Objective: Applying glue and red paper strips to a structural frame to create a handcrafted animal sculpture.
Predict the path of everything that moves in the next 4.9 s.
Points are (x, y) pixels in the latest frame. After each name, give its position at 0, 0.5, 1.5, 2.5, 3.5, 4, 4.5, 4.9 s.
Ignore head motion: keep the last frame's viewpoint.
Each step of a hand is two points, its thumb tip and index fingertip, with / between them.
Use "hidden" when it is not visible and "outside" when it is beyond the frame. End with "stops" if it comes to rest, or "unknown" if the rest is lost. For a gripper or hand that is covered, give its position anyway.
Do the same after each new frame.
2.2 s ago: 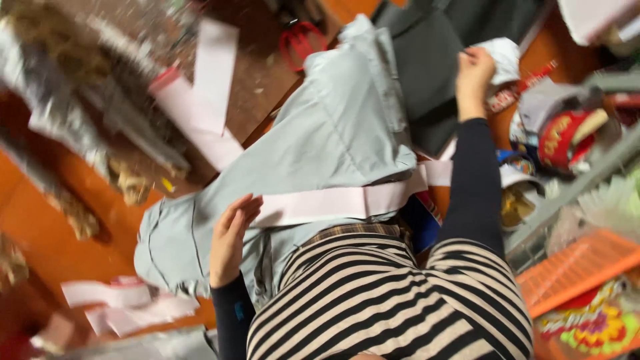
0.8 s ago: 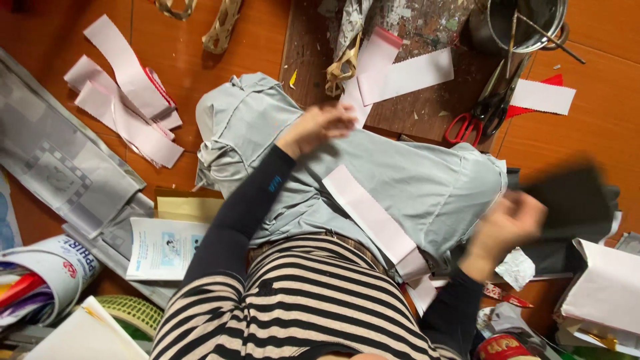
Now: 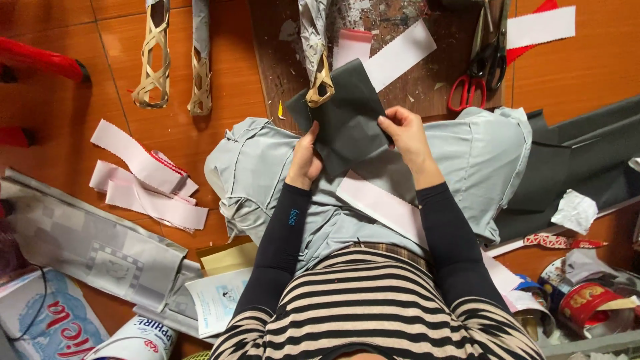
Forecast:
black paper square: (342, 115) (305, 97) (320, 101) (333, 114) (319, 113) (313, 113) (315, 110) (315, 107)
long red and white paper strip: (400, 215) (400, 215) (400, 215) (400, 215) (400, 215) (400, 215) (400, 215) (432, 230)
paper-covered bamboo animal frame: (315, 40) (315, 40) (325, 24) (324, 38) (324, 39) (321, 37) (324, 23) outside
left hand: (313, 123)/(327, 119) (285, 99)/(308, 89) (314, 82)/(298, 72) (333, 87)/(325, 71) (327, 90)/(323, 69) (318, 78)/(327, 91) (316, 73)/(328, 87) (316, 71)/(338, 84)
right hand: (379, 119)/(379, 118) (348, 126)/(334, 112) (323, 81)/(330, 77) (342, 145)/(339, 136) (328, 96)/(333, 91) (321, 85)/(318, 80) (378, 191)/(385, 176) (396, 185)/(395, 168)

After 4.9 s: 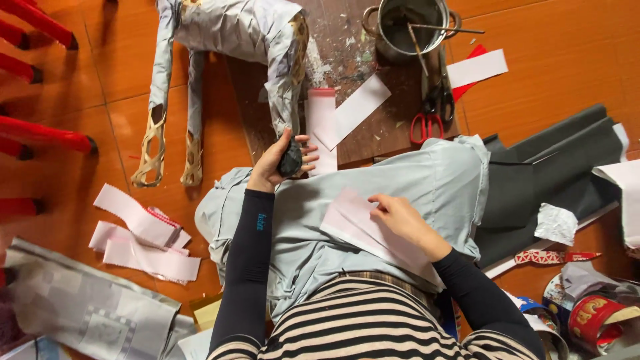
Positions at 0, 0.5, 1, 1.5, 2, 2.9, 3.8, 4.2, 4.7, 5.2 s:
black paper square: (290, 159) (291, 161) (299, 165) (291, 163) (288, 164) (282, 167) (290, 177) (294, 182) (298, 178) hidden
long red and white paper strip: (385, 232) (435, 92) (449, 78) (366, 101) (337, 129) (360, 121) (329, 131) (287, 125) (251, 130) (223, 99)
paper-covered bamboo animal frame: (250, 35) (226, 22) (228, 19) (230, 52) (268, 89) (268, 89) (258, 83) (253, 73) (270, 71) (275, 72)
left hand: (285, 129)/(306, 137) (284, 132)/(303, 135) (291, 133)/(306, 131) (268, 133)/(300, 143) (264, 154)/(269, 154) (267, 154)/(259, 147) (288, 157)/(266, 143) (278, 162)/(265, 145) (272, 177)/(281, 177) (275, 121)/(268, 120)
right hand: (371, 214)/(367, 199) (408, 13)/(414, 14) (378, 22)/(379, 18) (337, 112)/(321, 96) (290, 163)/(277, 143) (297, 141)/(291, 141) (276, 144)/(278, 153) (271, 136)/(263, 141) (287, 133)/(271, 134) (291, 138)/(297, 122)

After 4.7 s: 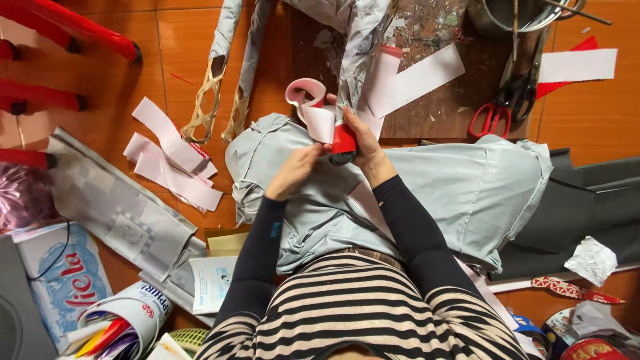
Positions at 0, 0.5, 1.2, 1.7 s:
long red and white paper strip: (318, 115) (287, 53) (391, 115) (367, 127)
left hand: (314, 145)/(323, 145) (335, 80)/(328, 77) (348, 128)/(324, 95) (350, 138)/(325, 102)
right hand: (347, 107)/(328, 99) (347, 108)/(359, 89) (359, 121)/(351, 124) (334, 110)/(323, 113)

